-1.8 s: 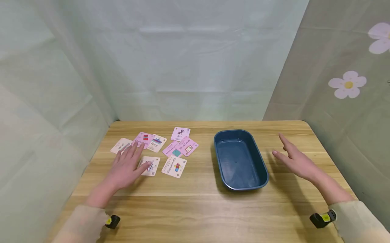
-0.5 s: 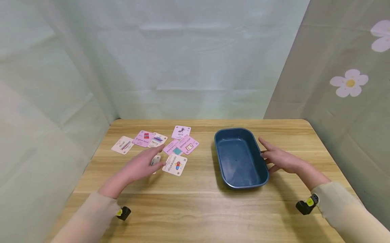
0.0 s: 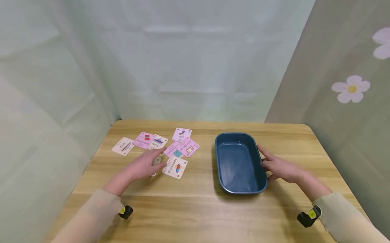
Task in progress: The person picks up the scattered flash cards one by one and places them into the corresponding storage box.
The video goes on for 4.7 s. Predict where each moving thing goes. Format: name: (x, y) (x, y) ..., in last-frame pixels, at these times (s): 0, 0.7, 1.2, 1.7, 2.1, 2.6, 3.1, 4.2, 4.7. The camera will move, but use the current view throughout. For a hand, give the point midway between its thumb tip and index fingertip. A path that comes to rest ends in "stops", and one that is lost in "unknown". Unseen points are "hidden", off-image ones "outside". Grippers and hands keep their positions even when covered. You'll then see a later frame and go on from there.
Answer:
left hand: (159, 156) (162, 160) (164, 161) (164, 163) (164, 164) (165, 163) (165, 164) (160, 159) (159, 157)

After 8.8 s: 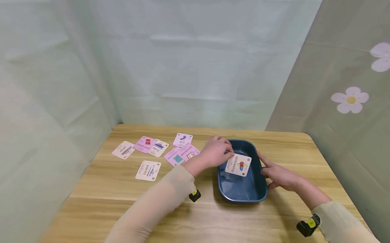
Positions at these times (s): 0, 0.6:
white spaceship flash card: (238, 165) (240, 174)
left hand: (227, 155) (231, 163)

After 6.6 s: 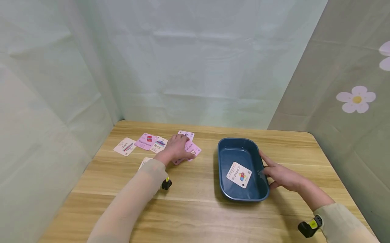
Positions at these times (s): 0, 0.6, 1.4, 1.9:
pink storybook flash card: (192, 150) (189, 156) (182, 155) (183, 154)
left hand: (185, 147) (180, 146) (176, 143) (176, 142)

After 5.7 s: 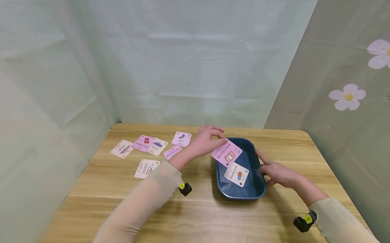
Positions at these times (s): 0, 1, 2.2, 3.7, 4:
pink storybook flash card: (227, 153) (234, 161) (235, 179) (233, 185) (233, 185)
left hand: (220, 142) (229, 151) (234, 168) (231, 153) (220, 145)

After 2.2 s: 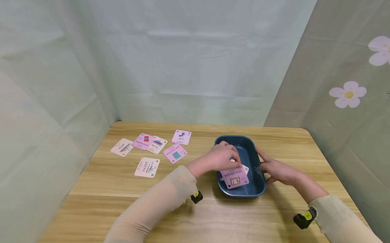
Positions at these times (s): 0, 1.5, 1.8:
left hand: (234, 166) (231, 151) (219, 143)

